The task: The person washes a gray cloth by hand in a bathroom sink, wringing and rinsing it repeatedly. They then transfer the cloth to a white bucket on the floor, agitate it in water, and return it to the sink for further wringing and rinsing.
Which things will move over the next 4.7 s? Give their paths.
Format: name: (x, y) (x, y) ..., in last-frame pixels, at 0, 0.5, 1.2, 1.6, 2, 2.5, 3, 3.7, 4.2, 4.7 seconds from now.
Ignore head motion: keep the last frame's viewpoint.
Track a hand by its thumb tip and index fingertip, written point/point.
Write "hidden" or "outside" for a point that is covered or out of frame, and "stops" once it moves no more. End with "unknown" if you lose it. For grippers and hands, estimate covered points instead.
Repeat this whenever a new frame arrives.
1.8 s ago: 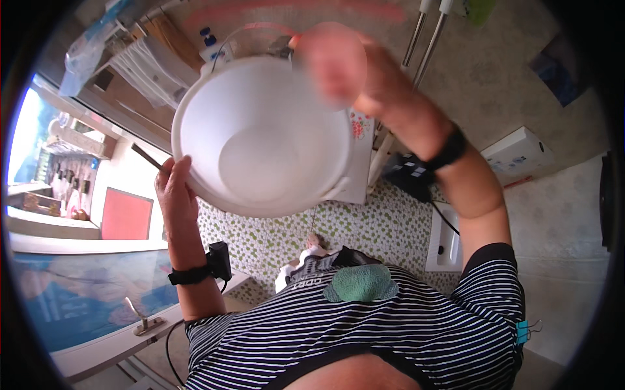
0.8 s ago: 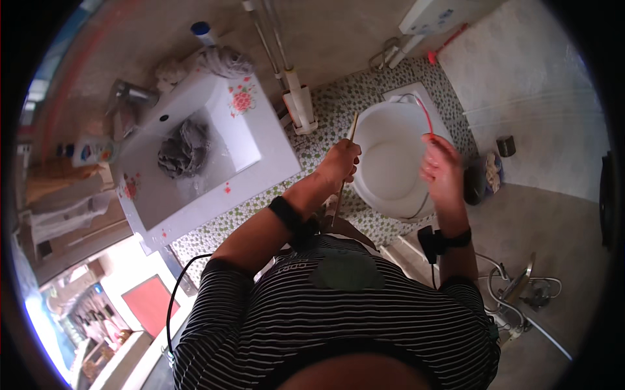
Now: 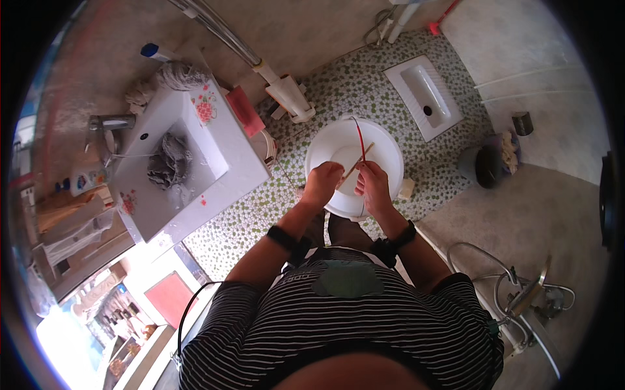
thin wooden stick: (354, 167) (350, 160) (337, 161) hidden hidden hidden hidden hidden hidden hidden
dark gray cloth: (169, 161) (169, 161) (169, 161) (169, 161) (171, 171) (153, 186) (176, 158) (159, 188) (185, 151) (149, 189)
left hand: (337, 173)/(335, 166) (273, 210)/(277, 206) (216, 210)/(215, 200) (159, 191)/(175, 190) (169, 178)/(185, 168) (155, 173)/(157, 164) (143, 189)/(159, 179) (175, 172)/(175, 164) (143, 190)/(159, 180) (158, 173)/(154, 163)
right hand: (361, 166)/(358, 169) (354, 167)/(354, 169) (375, 127)/(375, 125) (185, 149)/(176, 131) (170, 174)/(171, 158) (147, 182)/(149, 178) (181, 148)/(190, 128) (150, 193)/(146, 183) (183, 132)/(193, 118) (148, 206)/(146, 194)

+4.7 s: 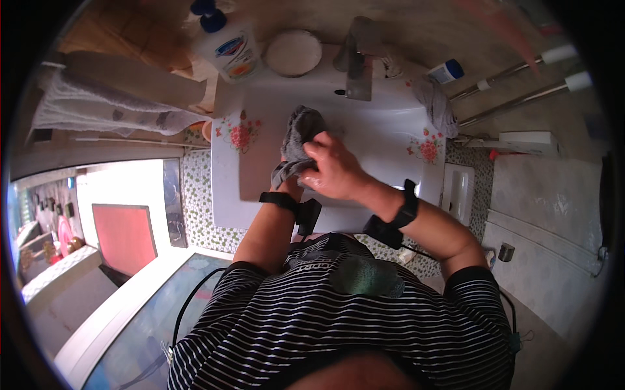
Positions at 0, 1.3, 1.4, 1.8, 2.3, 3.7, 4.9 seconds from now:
dark gray cloth: (299, 144) (302, 140) (307, 142) (324, 141) (296, 141) (307, 138) (317, 148)
left hand: (295, 127)/(307, 117) (282, 142)/(307, 133) (285, 145)/(305, 133) (300, 131)/(311, 129) (276, 134)/(308, 134) (314, 140)/(322, 136) (304, 133)/(318, 131)
right hand: (305, 170)/(309, 154) (297, 168)/(297, 161) (288, 162)/(294, 156) (343, 118)/(349, 120) (307, 156)/(302, 147) (293, 158)/(305, 150) (312, 130)/(322, 126)

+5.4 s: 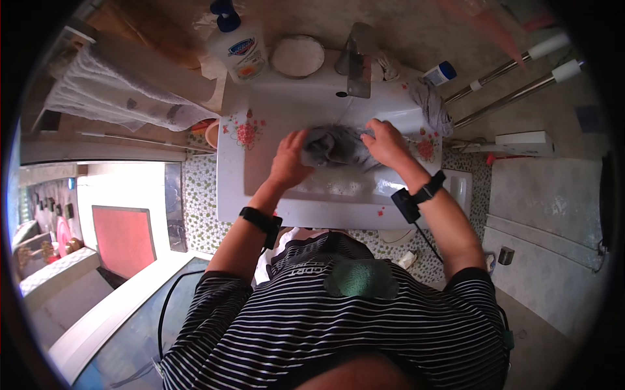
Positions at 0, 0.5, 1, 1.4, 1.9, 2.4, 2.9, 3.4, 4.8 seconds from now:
dark gray cloth: (337, 146) (393, 132) (327, 146) (332, 142) (348, 165) (341, 160) (328, 165) (326, 166) (317, 153)
left hand: (310, 166)/(301, 130) (361, 147)/(361, 136) (322, 137)/(325, 125) (317, 124)/(330, 117) (339, 177)/(355, 146) (300, 139)/(332, 141) (326, 135)/(324, 125) (324, 136)/(308, 121) (321, 136)/(320, 130)
right hand: (364, 135)/(371, 126) (415, 99)/(423, 88) (360, 153)/(365, 136) (371, 147)/(340, 174) (363, 143)/(336, 138) (370, 150)/(324, 146) (335, 162)/(321, 170) (330, 154)/(316, 164) (314, 177)/(317, 166)

